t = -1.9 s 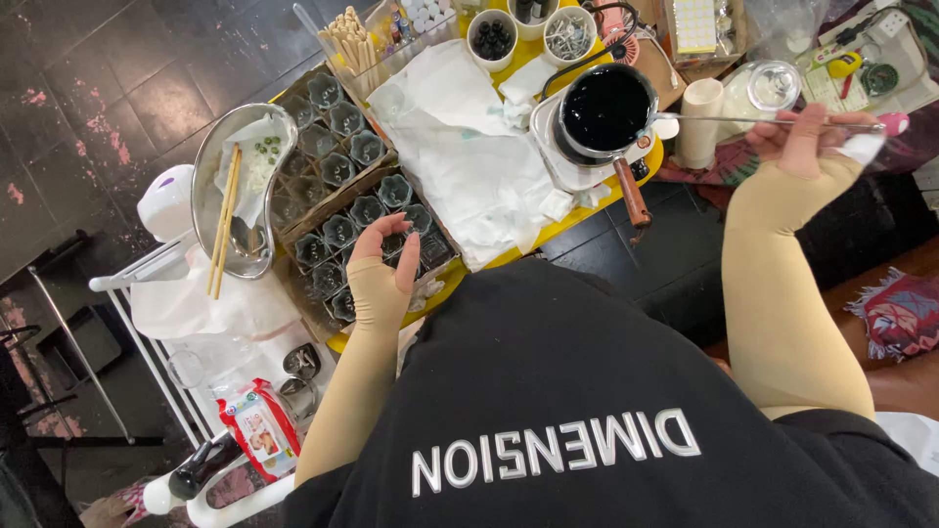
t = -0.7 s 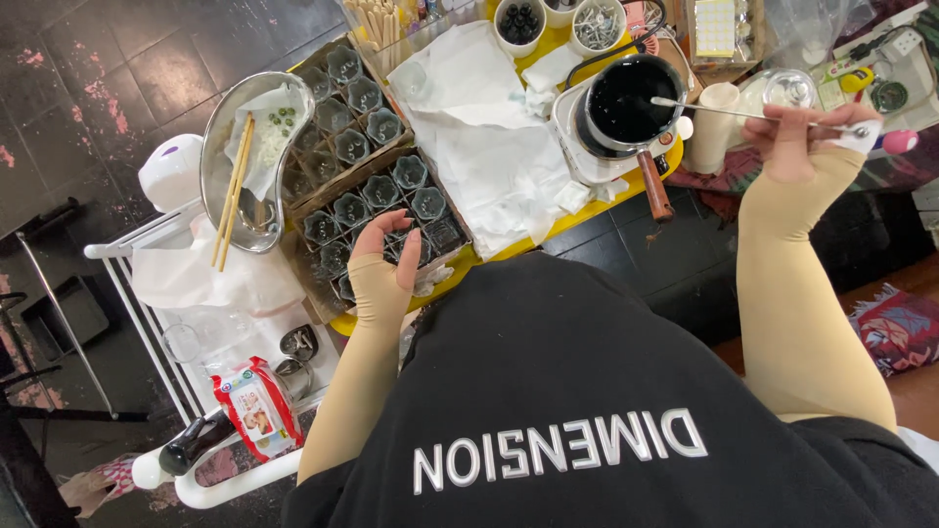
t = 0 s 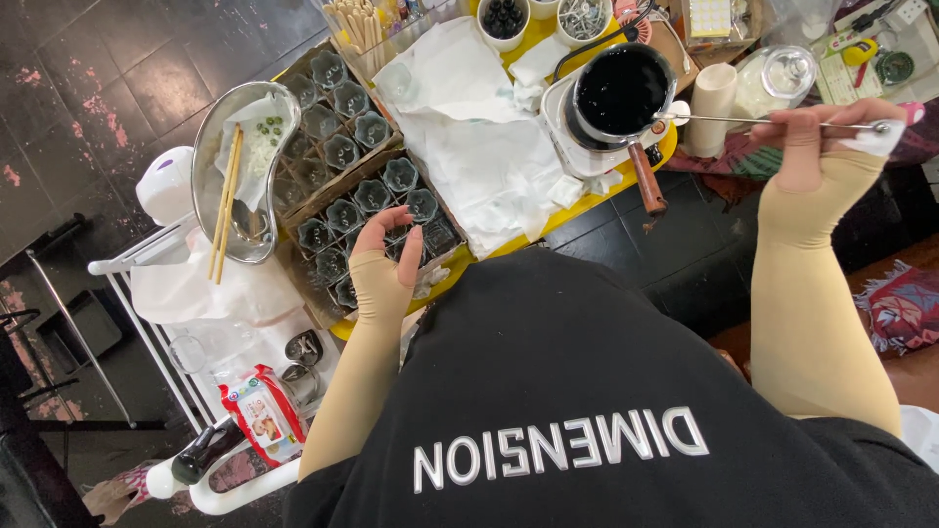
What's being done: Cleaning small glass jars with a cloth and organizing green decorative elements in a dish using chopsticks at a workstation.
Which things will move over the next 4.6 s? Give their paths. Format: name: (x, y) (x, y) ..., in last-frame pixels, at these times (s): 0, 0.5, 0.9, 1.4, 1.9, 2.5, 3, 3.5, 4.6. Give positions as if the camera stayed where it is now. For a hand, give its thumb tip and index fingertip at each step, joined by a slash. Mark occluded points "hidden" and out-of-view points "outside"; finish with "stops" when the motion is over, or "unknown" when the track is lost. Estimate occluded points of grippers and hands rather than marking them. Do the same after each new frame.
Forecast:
long metal stirring spoon: (766, 122) (762, 107) (796, 93) (657, 190) (629, 178) (630, 181) (630, 181) (633, 180) (471, 86)
small hexagonal glass jar: (398, 82) (398, 82) (398, 82) hidden hidden hidden (387, 71) (394, 83) (447, 240)
left hand: (415, 230)/(404, 211) (416, 229)/(407, 210) (398, 227)/(385, 209) (402, 106)/(389, 85) (431, 94)/(396, 69) (418, 108)/(401, 76) (418, 117)/(406, 78) (413, 100)/(378, 66) (455, 260)/(441, 221)
right hand: (803, 117)/(835, 123) (824, 94)/(841, 96) (892, 118)/(866, 115) (672, 191)/(692, 181) (654, 194)/(670, 180) (658, 194)/(670, 180) (657, 191)/(668, 180) (660, 190)/(670, 178) (514, 134)/(503, 123)

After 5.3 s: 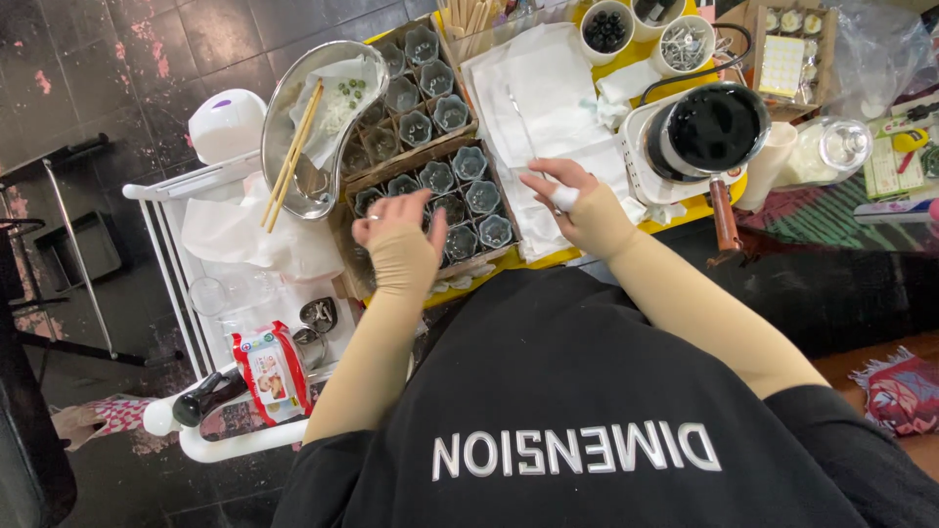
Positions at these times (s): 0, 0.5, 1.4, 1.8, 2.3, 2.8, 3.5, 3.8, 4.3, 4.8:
long metal stirring spoon: (528, 139) (507, 153) stops
white cleaning cloth: (587, 183) (587, 183) (593, 185) (592, 186) (557, 210) (589, 239) (599, 228) (595, 229) (595, 235) (584, 200)
small hexagonal glass jar: (436, 176) (433, 172) (423, 159) (483, 189) (550, 217) (471, 169) (432, 176) stops
left hand: (444, 215)/(431, 192) (447, 190)/(420, 169) (442, 173)/(409, 166) (470, 197)/(484, 176) (568, 246)/(557, 197) (484, 188)/(454, 150) (451, 203)/(420, 184) (461, 219)/(424, 200) (456, 221)/(418, 207) (449, 210)/(430, 196)
right hand: (549, 200)/(523, 179) (540, 208)/(509, 191) (616, 208)/(616, 191) (614, 196)/(617, 160) (584, 190)/(567, 224) (584, 194)/(574, 229) (635, 203)/(596, 193) (630, 203)/(591, 195) (628, 206)/(589, 200) (640, 192)/(602, 172)

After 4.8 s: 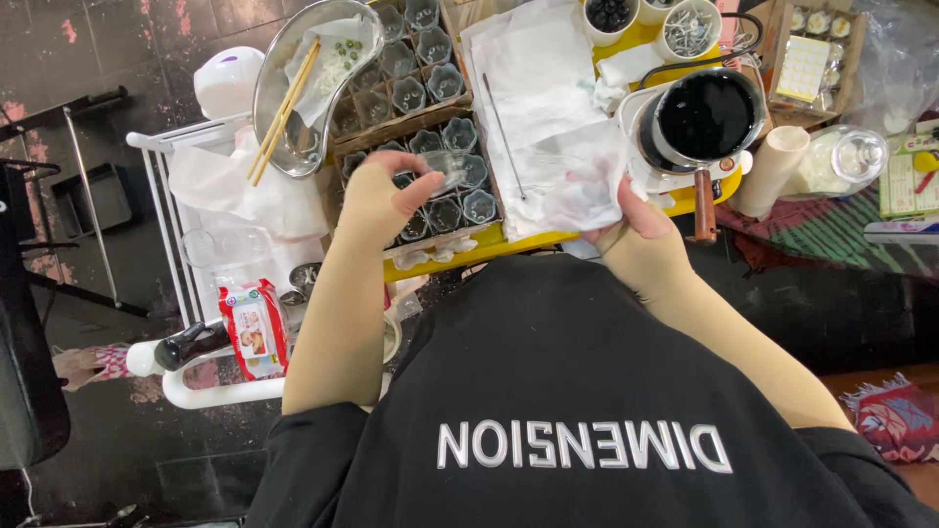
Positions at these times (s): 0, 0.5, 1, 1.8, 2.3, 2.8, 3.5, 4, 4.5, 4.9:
white cleaning cloth: (572, 182) (514, 204) (541, 224) (589, 205) (575, 214) (571, 191) (521, 225) (540, 216) (558, 198) (548, 198)
small hexagonal glass jar: (445, 170) (493, 203) (522, 222) (439, 183) stops
small hexagonal glass jar: (443, 216) (443, 216) (443, 216) (443, 216) (443, 218) (447, 214) (511, 237) (520, 199) (438, 216) (440, 221)
left hand: (437, 183)/(421, 170) (517, 228)/(516, 188) (528, 247)/(513, 200) (452, 204)/(424, 185) (458, 236)/(421, 218) (444, 222)/(432, 217) (517, 269)/(501, 220) (528, 220)/(508, 171) (459, 235)/(425, 208) (462, 236)/(418, 219)
right hand: (631, 178)/(594, 156) (529, 196)/(515, 182) (545, 201)/(547, 235) (625, 186)/(591, 167) (607, 190)/(578, 179) (592, 181)/(581, 175) (524, 195)/(521, 237) (554, 183)/(519, 207) (570, 187)/(540, 195) (558, 190)/(531, 200)

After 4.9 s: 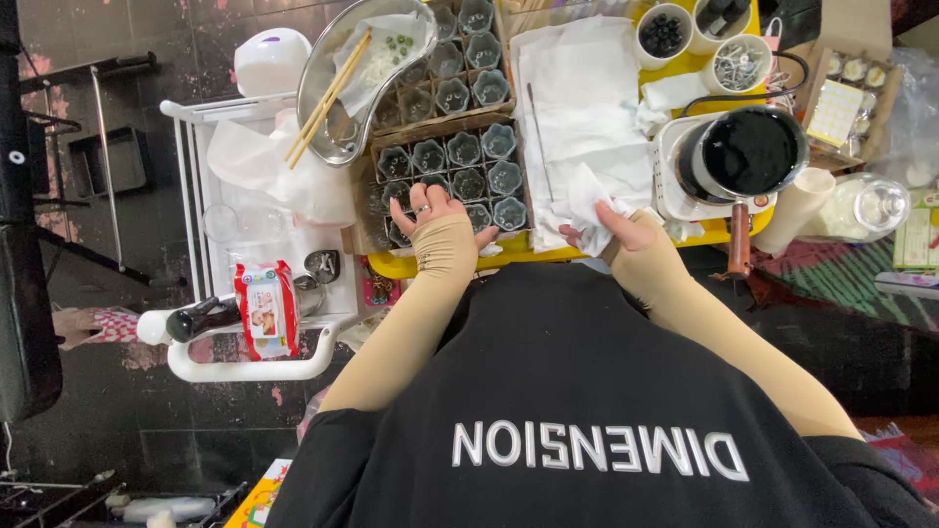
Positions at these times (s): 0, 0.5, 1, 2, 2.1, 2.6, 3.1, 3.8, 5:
white cleaning cloth: (590, 208) (604, 205) (609, 209) (575, 203) (584, 217) (612, 229) (620, 232) (610, 231) (588, 206)
small hexagonal glass jar: (428, 155) (428, 155) (429, 152) (564, 222) (580, 223) (502, 166) (437, 150) stops
small hexagonal glass jar: (434, 186) (434, 186) (434, 186) (434, 186) (434, 186) hidden hidden (441, 186) (573, 228)
left hand: (493, 237)/(451, 214) (443, 165)/(408, 147) (446, 172)/(410, 150) (590, 246)/(571, 209) (588, 251)/(582, 201) (507, 193)/(486, 144) (450, 167)/(423, 143) (453, 203)/(417, 185) (588, 257)/(578, 204)
right hand: (602, 202)/(572, 209) (618, 198)/(584, 208) (627, 202)/(592, 203) (600, 182)/(592, 200) (602, 182)/(594, 206) (625, 179)/(585, 220) (645, 195)/(591, 203) (632, 201)/(590, 205) (608, 190)/(592, 206)

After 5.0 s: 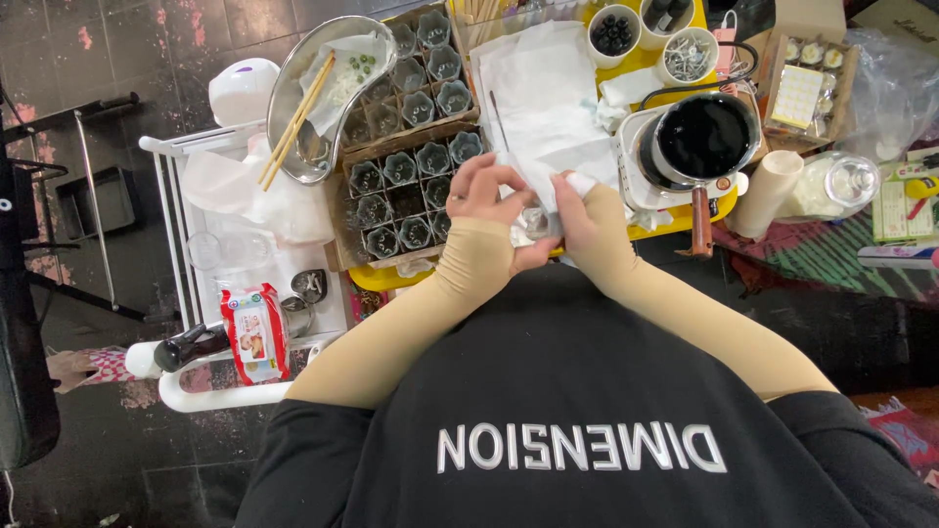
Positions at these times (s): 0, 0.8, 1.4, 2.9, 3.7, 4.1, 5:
white cleaning cloth: (543, 199) (579, 222) (563, 209) (543, 200) (535, 222) (569, 220) (583, 215)
small hexagonal glass jar: (531, 223) (393, 194) (409, 197) stops
small hexagonal glass jar: (414, 233) (413, 227) (412, 224) (511, 195) (460, 191) (416, 229) (418, 232)
left hand: (548, 249)/(532, 199) (414, 206)/(380, 196) (422, 230)/(382, 209) (533, 218)/(529, 195) (470, 222)/(445, 180) (433, 243)/(399, 224) (384, 189)/(350, 178)
right hand: (559, 182)/(548, 199) (591, 182)/(552, 190) (566, 217)/(560, 215) (547, 201)/(536, 173) (549, 202)/(531, 243) (574, 199)/(551, 221) (592, 198)/(570, 210)

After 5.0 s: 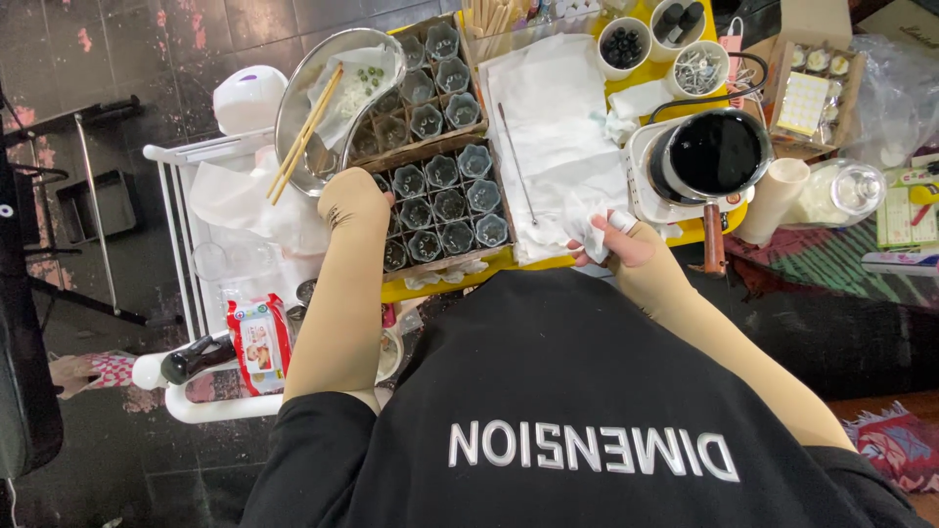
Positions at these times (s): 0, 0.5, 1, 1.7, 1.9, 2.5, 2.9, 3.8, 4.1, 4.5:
white cleaning cloth: (591, 233) (590, 230) (553, 208) (568, 261) (559, 240) (543, 228) (562, 223) (559, 224) (572, 218) (568, 214)
small hexagonal glass jar: (377, 188) (405, 186) (526, 208) (574, 243) (545, 217) (507, 219) (369, 194) (371, 186) stops
small hexagonal glass jar: (385, 220) (385, 220) (385, 220) (385, 220) (385, 220) (385, 220) (383, 218) (381, 216) (362, 219) (450, 207)
left hand: (391, 201)/(357, 190) (413, 203)/(389, 194) (543, 222)/(543, 203) (547, 267)/(549, 221) (536, 247)/(522, 195) (510, 237)/(484, 201) (388, 203)/(352, 186) (398, 228)/(361, 222) (381, 223)/(353, 222) (441, 220)/(442, 208)
right hand: (601, 217)/(579, 228) (604, 217)/(578, 217) (567, 208)/(548, 189) (548, 256)/(532, 242) (550, 257)/(533, 244) (545, 244)/(543, 244) (563, 237)/(550, 211) (565, 237)/(553, 235) (578, 235)/(563, 217) (573, 235)/(560, 204)

